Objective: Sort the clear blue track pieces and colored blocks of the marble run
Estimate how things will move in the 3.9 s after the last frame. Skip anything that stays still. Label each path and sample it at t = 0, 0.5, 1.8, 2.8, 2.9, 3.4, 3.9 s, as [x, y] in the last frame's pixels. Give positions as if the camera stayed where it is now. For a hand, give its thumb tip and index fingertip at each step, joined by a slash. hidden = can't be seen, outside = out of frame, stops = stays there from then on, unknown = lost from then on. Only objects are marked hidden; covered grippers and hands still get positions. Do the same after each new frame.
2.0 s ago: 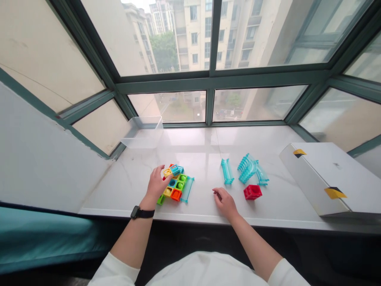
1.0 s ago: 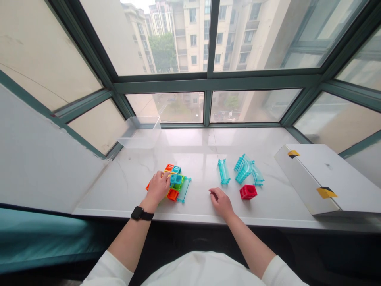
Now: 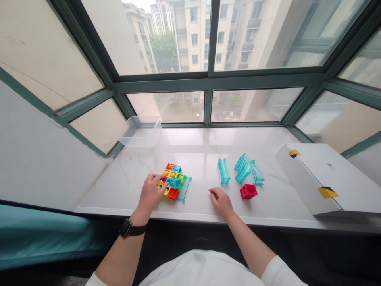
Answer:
yellow cube block: [161, 184] [186, 188] [204, 194] [210, 190] [210, 191] [223, 195] [226, 190]
left hand: [166, 183]/[166, 178] [193, 193]/[185, 184] [201, 196]/[200, 185] [209, 196]/[208, 184] [209, 197]/[211, 187] [222, 204]/[221, 193] [222, 195]/[222, 187]
right hand: [213, 194]/[209, 192] [212, 193]/[210, 191] [210, 201]/[206, 188] [220, 197]/[218, 191] [221, 196]/[220, 188] [227, 197]/[227, 199] [231, 195]/[229, 195]

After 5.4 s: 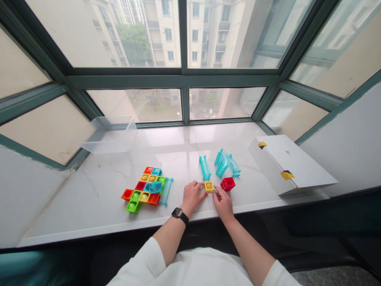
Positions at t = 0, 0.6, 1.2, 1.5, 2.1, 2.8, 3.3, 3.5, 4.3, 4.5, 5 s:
blue cube block: [155, 188] [155, 188] [155, 188] [155, 188] [155, 188] [154, 188] [155, 187] [155, 187] [203, 194] [207, 192] [203, 192]
left hand: [206, 193]/[205, 185] [206, 192]/[204, 185] [206, 193]/[204, 185] [206, 193]/[204, 185] [205, 195]/[202, 184] [155, 190]/[145, 182] [158, 192]/[152, 182] [160, 192]/[150, 182] [199, 193]/[198, 189] [201, 192]/[202, 190] [198, 192]/[197, 188]
right hand: [215, 194]/[214, 186] [228, 194]/[238, 187] [223, 189]/[230, 183] [223, 188]/[230, 183] [231, 193]/[235, 190] [186, 206]/[187, 211] [186, 199]/[187, 203] [186, 199]/[186, 203] [207, 199]/[207, 196] [212, 195]/[211, 195] [207, 198]/[207, 195]

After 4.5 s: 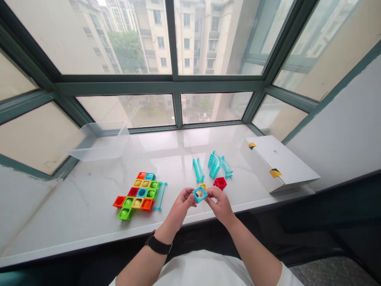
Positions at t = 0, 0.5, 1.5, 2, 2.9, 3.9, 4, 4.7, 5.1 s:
blue cube block: [200, 194] [196, 194] [197, 195] [195, 197] [220, 185] [223, 198] stops
left hand: [194, 193]/[195, 192] [191, 194]/[191, 190] [192, 195]/[191, 191] [194, 197]/[192, 191] [190, 199]/[188, 197] [186, 204]/[188, 202] stops
right hand: [204, 196]/[204, 196] [200, 199]/[200, 196] [201, 197]/[199, 185] [200, 200]/[196, 188] [222, 190]/[224, 178] [228, 203]/[224, 193] [229, 203]/[224, 193] [229, 204]/[225, 192] [230, 194]/[231, 184]

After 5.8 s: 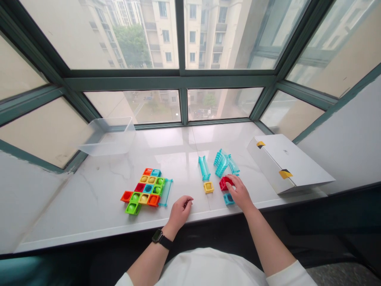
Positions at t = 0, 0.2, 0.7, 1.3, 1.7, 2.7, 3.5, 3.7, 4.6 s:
straight clear blue track: [166, 193] [166, 193] [166, 193] [166, 193] [166, 193] [190, 186] [184, 182] [189, 189] [185, 184]
orange cube block: [154, 200] [154, 200] [154, 200] [154, 200] [154, 200] [175, 202] hidden hidden hidden
multicolored block assembly: [144, 189] [144, 189] [144, 189] [144, 189] [146, 189] [164, 190] stops
left hand: [190, 202]/[193, 201] [190, 202]/[193, 201] [188, 201]/[192, 201] [146, 197]/[146, 190] [148, 196]/[145, 188] [168, 197]/[162, 189] [185, 198]/[187, 194] [185, 200]/[187, 205] [178, 196]/[181, 197]
right hand: [228, 183]/[225, 177] [228, 182]/[225, 177] [228, 186]/[224, 182] [185, 203]/[179, 198] [172, 201]/[165, 196] [195, 195]/[191, 194] [188, 198]/[184, 193] [193, 190]/[199, 172] [211, 176]/[207, 173]

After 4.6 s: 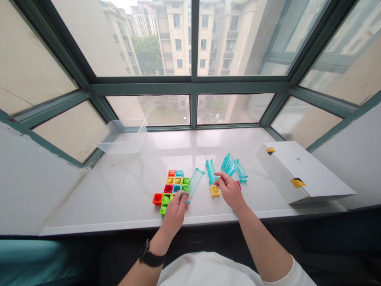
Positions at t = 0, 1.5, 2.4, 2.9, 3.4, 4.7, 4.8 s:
straight clear blue track: [193, 185] [212, 168] stops
left hand: [186, 195]/[189, 197] [209, 179]/[209, 177] stops

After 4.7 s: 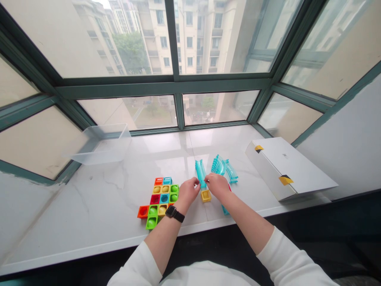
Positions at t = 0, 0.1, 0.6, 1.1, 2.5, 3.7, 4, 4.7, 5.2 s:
orange cube block: hidden hidden hidden [173, 210] [188, 210] [189, 216] [190, 215] [187, 211] [218, 201]
left hand: [199, 185]/[200, 184] [199, 185]/[200, 184] [199, 185]/[199, 184] [159, 198]/[162, 192] [167, 204]/[173, 197] [184, 222]/[191, 219] [187, 223]/[194, 219] [177, 206]/[188, 211] [182, 209]/[182, 206]
right hand: [207, 181]/[205, 182] [207, 181]/[205, 182] [207, 182]/[206, 181] [197, 205]/[193, 206] [189, 211]/[192, 207] [195, 212]/[188, 206] [195, 210]/[191, 208] [191, 222]/[191, 198] [214, 211]/[221, 191]

